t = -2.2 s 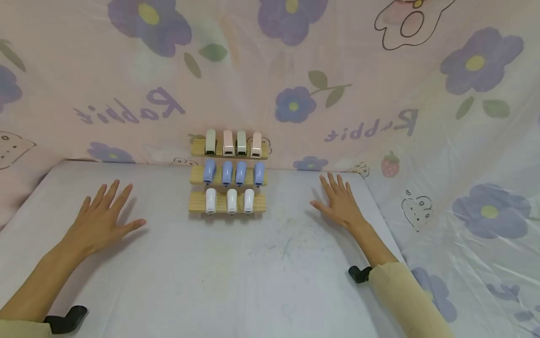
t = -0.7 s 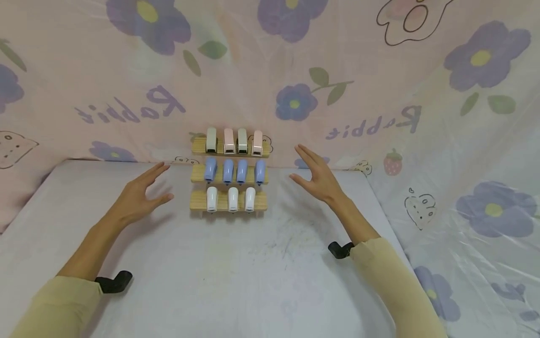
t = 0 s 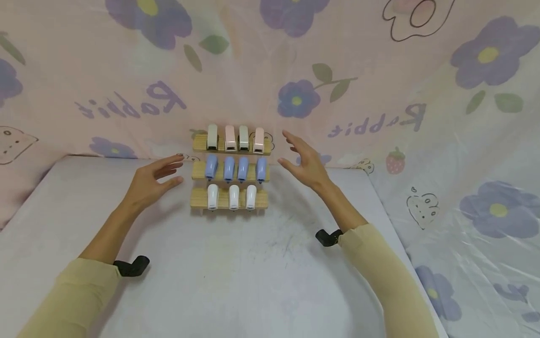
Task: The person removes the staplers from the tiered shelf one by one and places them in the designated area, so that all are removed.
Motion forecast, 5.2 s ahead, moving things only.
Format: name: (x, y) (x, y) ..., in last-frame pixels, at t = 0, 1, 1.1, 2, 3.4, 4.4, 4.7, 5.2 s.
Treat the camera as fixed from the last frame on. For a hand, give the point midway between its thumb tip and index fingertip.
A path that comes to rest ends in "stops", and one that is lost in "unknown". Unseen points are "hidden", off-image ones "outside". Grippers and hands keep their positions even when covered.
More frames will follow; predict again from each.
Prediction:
pink mini stapler: (259, 140) (259, 140) (259, 140) (261, 139) (283, 147) (283, 160) (282, 164) (281, 171)
left hand: (183, 169) (200, 168) stops
right hand: (283, 146) (264, 138) (263, 137) (262, 139) (285, 146) (286, 159) (284, 162) (284, 170)

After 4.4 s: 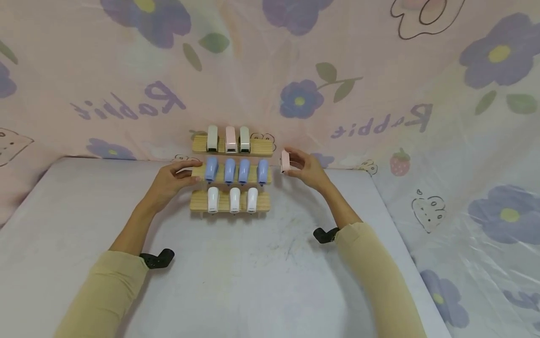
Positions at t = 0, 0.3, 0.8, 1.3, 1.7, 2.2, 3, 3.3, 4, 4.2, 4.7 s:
pink mini stapler: (285, 161) (284, 166) (282, 173) stops
right hand: (287, 161) (286, 163) (286, 171) (284, 174) (285, 174) (288, 167) (286, 148) (281, 144) (264, 138) (259, 137) (251, 137)

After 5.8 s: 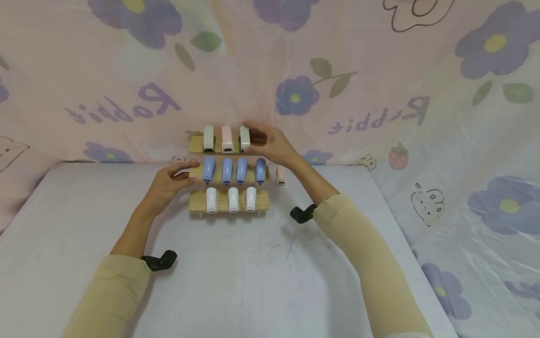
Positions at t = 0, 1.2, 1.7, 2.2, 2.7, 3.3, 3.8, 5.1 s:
pale green mini stapler: (245, 139) (273, 140) (282, 143) (288, 152) (291, 161) (291, 168) (289, 172) (288, 173)
right hand: (245, 135) (275, 137) (286, 141) (291, 149) (294, 159) (294, 166) (292, 170) (291, 170)

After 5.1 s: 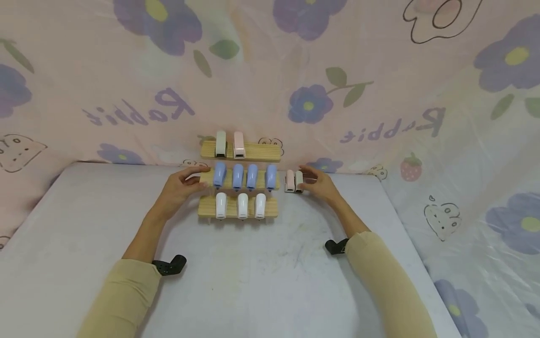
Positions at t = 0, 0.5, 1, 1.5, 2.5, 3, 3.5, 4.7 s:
right hand: (301, 176) (304, 167) (302, 161) (293, 155) (266, 147) (252, 143) (243, 141) (249, 142)

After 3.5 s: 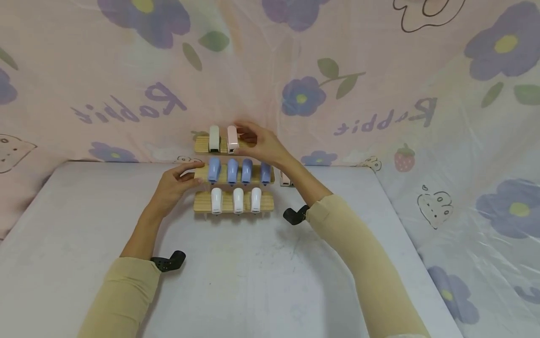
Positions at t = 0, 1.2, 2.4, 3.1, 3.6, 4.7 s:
pink mini stapler: (232, 139) (242, 139) (276, 141) (295, 150) (303, 160) (302, 175)
right hand: (236, 136) (242, 137) (277, 139) (297, 148) (305, 159) (305, 174)

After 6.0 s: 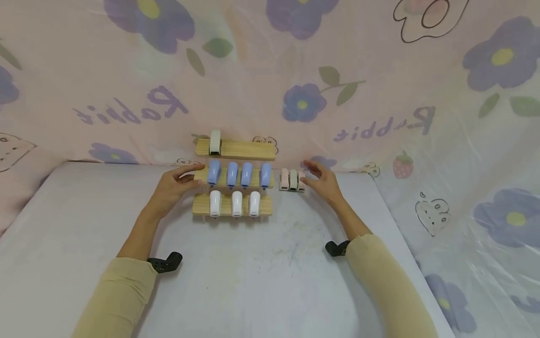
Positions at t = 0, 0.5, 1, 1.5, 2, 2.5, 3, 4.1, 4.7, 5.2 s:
pale green mini stapler: (214, 143) (214, 143) (214, 143) (214, 143) (214, 143) (214, 143) (214, 143) (219, 140) (236, 138) (253, 139)
right hand: (305, 171) (301, 160) (289, 153) (269, 144) (251, 138) (234, 139) (220, 136) (218, 137) (234, 134) (253, 137)

